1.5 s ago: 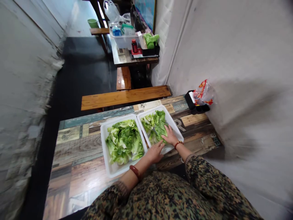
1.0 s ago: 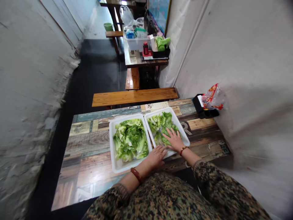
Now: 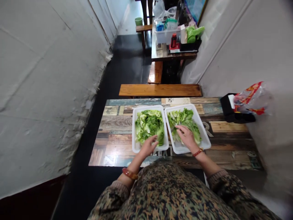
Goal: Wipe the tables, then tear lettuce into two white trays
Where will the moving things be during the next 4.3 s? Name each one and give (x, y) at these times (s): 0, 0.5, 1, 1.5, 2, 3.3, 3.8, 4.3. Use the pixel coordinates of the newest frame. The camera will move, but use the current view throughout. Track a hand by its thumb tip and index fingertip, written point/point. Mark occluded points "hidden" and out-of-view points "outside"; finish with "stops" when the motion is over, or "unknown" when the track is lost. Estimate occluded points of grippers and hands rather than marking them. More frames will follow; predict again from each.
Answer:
bunch of large lettuce leaves: hidden (152, 132) (155, 133) (152, 129) (144, 136) (147, 134) (135, 135) (138, 135)
left hand: (159, 143)/(159, 137) (144, 140)/(144, 138) (155, 139)/(154, 140) (149, 142)/(149, 140) (140, 140)/(141, 139) (145, 141)/(145, 139) (136, 141)/(133, 139) (139, 141)/(137, 138)
right hand: (177, 132)/(173, 128) (154, 139)/(155, 133) (158, 139)/(155, 139) (147, 136)/(147, 133) (146, 145)/(144, 141) (152, 141)/(152, 140) (158, 133)/(156, 129) (157, 129)/(158, 132)

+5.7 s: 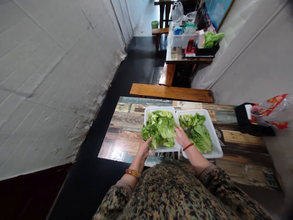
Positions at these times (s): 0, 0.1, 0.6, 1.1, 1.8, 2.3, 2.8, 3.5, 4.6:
bunch of large lettuce leaves: (151, 134) (151, 132) (151, 132) (146, 133) (147, 132) (158, 132) (156, 131) (180, 132) (206, 134)
left hand: (153, 137)/(152, 136) (154, 137)/(153, 135) (154, 138)/(153, 135) (149, 137)/(146, 136) (151, 136)/(148, 134) (157, 136)/(157, 134) (157, 136)/(156, 132) (178, 139)/(178, 137) (175, 138)/(172, 134)

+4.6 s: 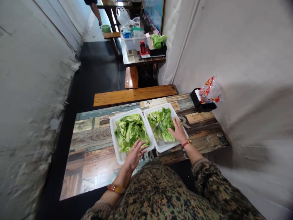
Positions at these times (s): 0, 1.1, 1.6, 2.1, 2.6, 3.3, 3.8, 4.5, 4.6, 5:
pale lettuce piece: hidden hidden (158, 125) (161, 115) stops
small pale lettuce leaf: hidden hidden hidden hidden hidden hidden (127, 140) (119, 146) (120, 146) (119, 144)
left hand: (141, 143)/(141, 139) (131, 145)/(131, 142) (130, 146)/(130, 143) (126, 147)/(126, 144) (125, 148)/(125, 146) (121, 147)/(122, 145) (128, 142)/(129, 141) (120, 143)/(119, 144) (120, 144)/(119, 145) (119, 141)/(119, 141)
right hand: (169, 130)/(172, 119) (155, 137)/(153, 133) (163, 127)/(161, 124) (162, 115)/(159, 112) (154, 118)/(152, 115) (136, 124)/(132, 125) (131, 139)/(133, 134) (128, 133)/(125, 133) (130, 126)/(128, 125) (130, 125)/(129, 126)

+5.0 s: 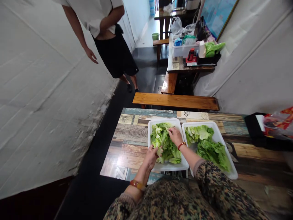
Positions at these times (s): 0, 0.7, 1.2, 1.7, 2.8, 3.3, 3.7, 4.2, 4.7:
small pale lettuce leaf: (158, 149) (160, 147) (159, 147) (163, 147) (178, 153) (189, 157) (192, 147) (211, 132) (206, 135)
long green lettuce leaf: hidden (170, 133) (170, 132) (177, 125) (196, 150) (205, 156) stops
left hand: (160, 146)/(157, 145) (161, 146)/(158, 144) (160, 146)/(158, 145) (165, 147)/(161, 145) (178, 153)/(172, 150) unknown
right hand: (169, 132)/(168, 132) (170, 128)/(167, 123) (170, 130)/(169, 127) (181, 131)/(180, 126) (200, 161)/(196, 152) (186, 158)/(181, 152) (192, 149)/(187, 145) (209, 133)/(205, 128) (200, 137)/(197, 132)

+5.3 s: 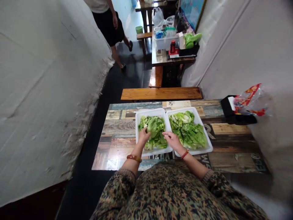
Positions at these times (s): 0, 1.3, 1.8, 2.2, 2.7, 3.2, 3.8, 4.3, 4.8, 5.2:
broad lettuce leaf with white stem: (154, 126) (143, 138) (144, 137) (147, 136) (149, 135) (159, 133) (162, 135) (185, 138) (181, 136) (179, 139)
narrow lettuce leaf: hidden (156, 133) (161, 129) (176, 118) (173, 118) stops
left hand: (152, 133)/(150, 131) (142, 141)/(143, 138) (146, 140)/(146, 138) (148, 138)/(148, 135) (151, 136)/(151, 133) unknown
right hand: (165, 136)/(162, 134) (157, 138)/(158, 133) (165, 131)/(163, 128) (179, 118)/(177, 114) (172, 122)/(170, 117) (158, 142)/(156, 140) (180, 141)/(178, 136) (188, 142)/(185, 140) (183, 144)/(179, 138) (181, 145)/(176, 138)

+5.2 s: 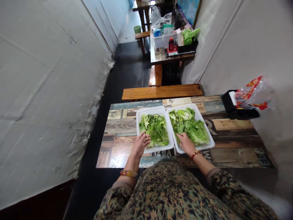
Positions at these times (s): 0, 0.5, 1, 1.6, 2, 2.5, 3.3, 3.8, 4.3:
bunch of ruffled lettuce leaves: hidden (157, 133) (156, 131) (158, 131) (152, 131) (136, 133) (139, 136) (145, 138) (136, 140)
left hand: (147, 134)/(146, 131) (149, 137)/(148, 134) (151, 137)/(151, 135) (155, 137)/(156, 133) (155, 140)/(153, 137) (136, 138)/(134, 138) (141, 141)/(140, 140) (148, 146)/(149, 142) (138, 144)/(136, 144)
right hand: (181, 141)/(176, 134) (174, 133)/(172, 129) (161, 135)/(158, 129) (164, 127)/(164, 126) (158, 128)/(159, 127) (156, 135)/(153, 133) (159, 134)/(159, 132) (151, 140)/(151, 138) (157, 136)/(157, 134)

